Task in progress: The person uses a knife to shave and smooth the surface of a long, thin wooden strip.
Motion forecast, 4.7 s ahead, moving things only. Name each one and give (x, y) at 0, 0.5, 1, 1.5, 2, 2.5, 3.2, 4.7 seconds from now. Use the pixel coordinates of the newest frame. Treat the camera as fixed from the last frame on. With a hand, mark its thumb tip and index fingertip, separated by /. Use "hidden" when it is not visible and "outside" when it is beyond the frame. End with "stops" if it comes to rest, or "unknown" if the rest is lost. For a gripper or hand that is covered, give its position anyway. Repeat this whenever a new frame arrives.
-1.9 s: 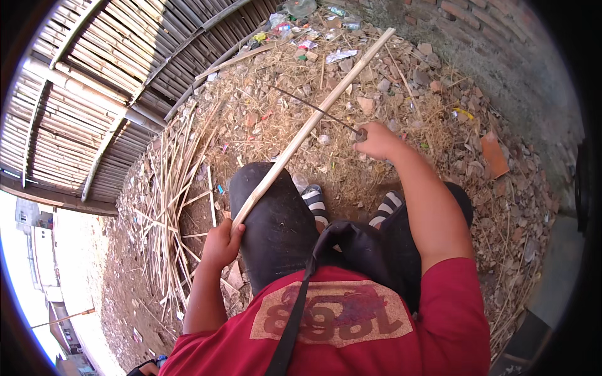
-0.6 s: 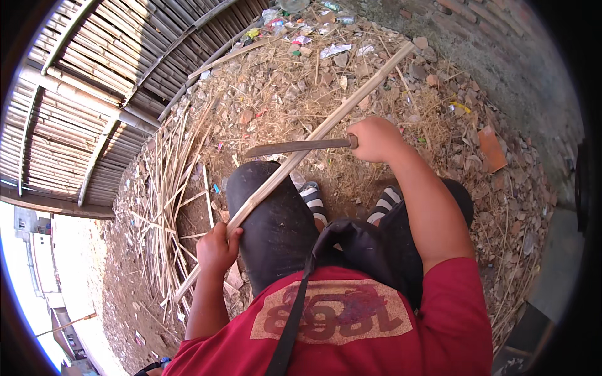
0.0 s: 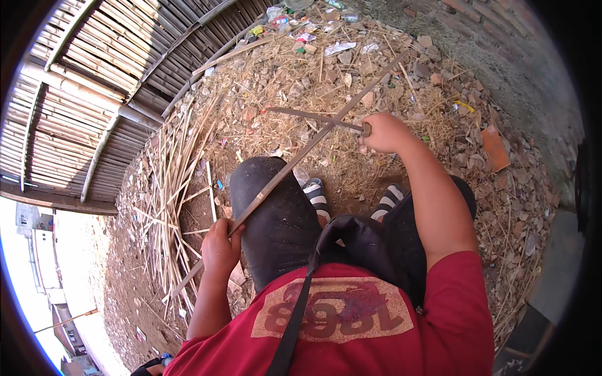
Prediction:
long knife with wooden handle: (322, 118) (316, 126) (313, 138) (322, 121) (316, 114) (304, 135) (326, 109) (340, 98)
left hand: (240, 227)/(230, 229) (241, 220)/(230, 231) (240, 217)/(231, 229) (239, 213)/(231, 225) stops
right hand: (365, 142)/(367, 135) (356, 151)/(363, 142) (356, 161)/(359, 153) (362, 148)/(360, 141) (359, 144)/(354, 134) (357, 148)/(358, 140) (361, 145)/(361, 139) (369, 134)/(372, 133)

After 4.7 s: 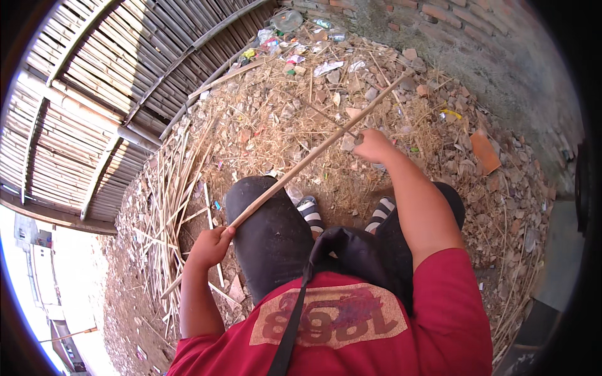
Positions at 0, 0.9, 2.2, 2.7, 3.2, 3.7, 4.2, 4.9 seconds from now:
long knife with wooden handle: (327, 117) (326, 118) (311, 135) (293, 157) (297, 162) (304, 151) (298, 159) (297, 148)
right hand: (356, 149)/(360, 148) (357, 151)/(358, 145) (349, 158)/(349, 153) (340, 164)/(342, 158) (344, 165)/(345, 159) (348, 154)/(348, 149) (344, 158)/(344, 152) (338, 167)/(344, 156)

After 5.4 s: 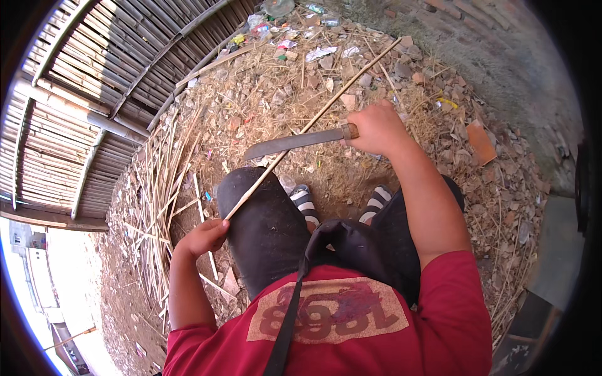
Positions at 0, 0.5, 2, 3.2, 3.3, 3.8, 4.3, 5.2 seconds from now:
long knife with wooden handle: (309, 139) (319, 135) (298, 127) (296, 135) (302, 121) (290, 130) (291, 148) (293, 144)
left hand: (227, 220)/(221, 236) (232, 218)/(225, 236) (235, 218)/(232, 229) (236, 221)/(232, 230) (235, 221)/(231, 229) (233, 221)/(232, 231) (241, 225)/(233, 230) (228, 220)/(229, 234)
right hand: (349, 143)/(358, 132) (368, 148)/(380, 135) (349, 150)/(348, 144) (347, 152)/(347, 146) (348, 148)/(349, 143) (341, 154)/(343, 148) (346, 160)/(347, 150) (344, 161)/(349, 151)

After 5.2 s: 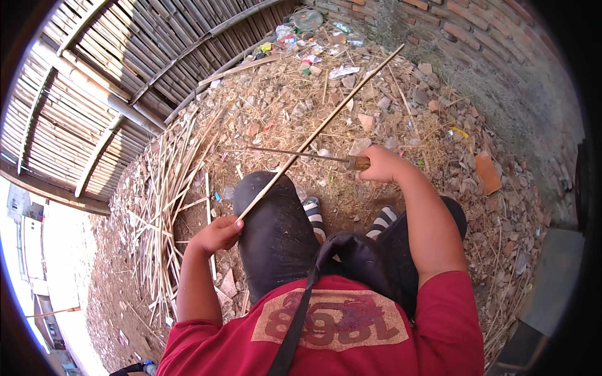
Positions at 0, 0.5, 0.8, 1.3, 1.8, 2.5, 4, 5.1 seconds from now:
long knife with wooden handle: (312, 156) (319, 146) (305, 161) (317, 150) (321, 140) (305, 162) (321, 147) (297, 161)

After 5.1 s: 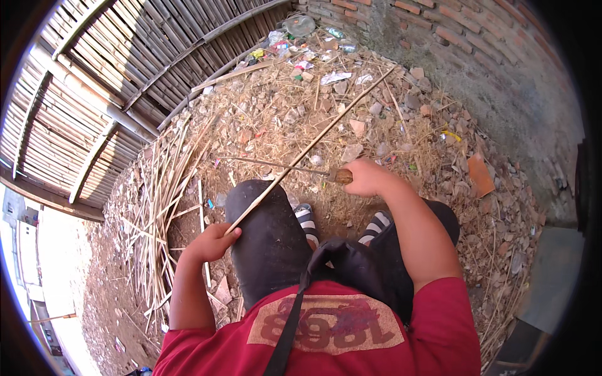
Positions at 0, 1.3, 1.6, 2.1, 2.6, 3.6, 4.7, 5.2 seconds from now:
long knife with wooden handle: (290, 167) (288, 168) (308, 141) (295, 169) (327, 132) (298, 165) (313, 152) (343, 130)
right hand: (350, 188)/(349, 181) (344, 183)/(345, 177) (349, 175)/(351, 171) (346, 182)/(347, 177) (360, 170)/(361, 168) (351, 177)/(354, 172) (354, 179)/(358, 175) (366, 166)/(369, 163)

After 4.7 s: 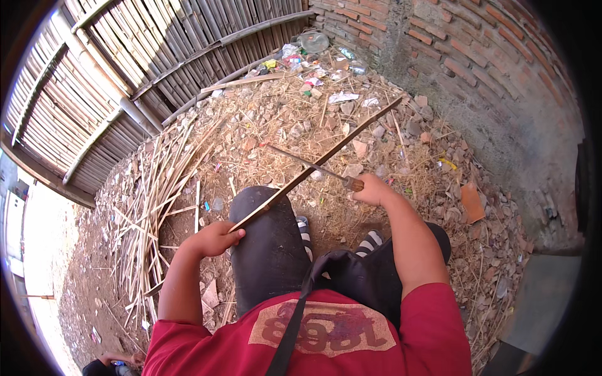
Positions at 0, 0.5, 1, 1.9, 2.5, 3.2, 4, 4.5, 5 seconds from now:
long knife with wooden handle: (318, 167) (348, 149) (308, 163) (320, 169) (332, 151) (332, 160) (325, 154) (310, 169) (306, 176)
left hand: (242, 237)/(237, 244) (243, 230)/(234, 237) (242, 233)/(233, 244) (244, 237)/(237, 240) (241, 228)/(235, 242) (241, 234)/(227, 238) (238, 233)/(226, 234) (232, 234)/(226, 245) (232, 236)/(224, 251)
right hand: (355, 197)/(358, 194) (366, 185)/(369, 183) (346, 195)/(348, 189) (360, 198)/(362, 195) (360, 192)/(366, 186) (374, 189)/(372, 180) (355, 192)/(356, 188) (355, 196)/(355, 190) (355, 197)/(356, 190)

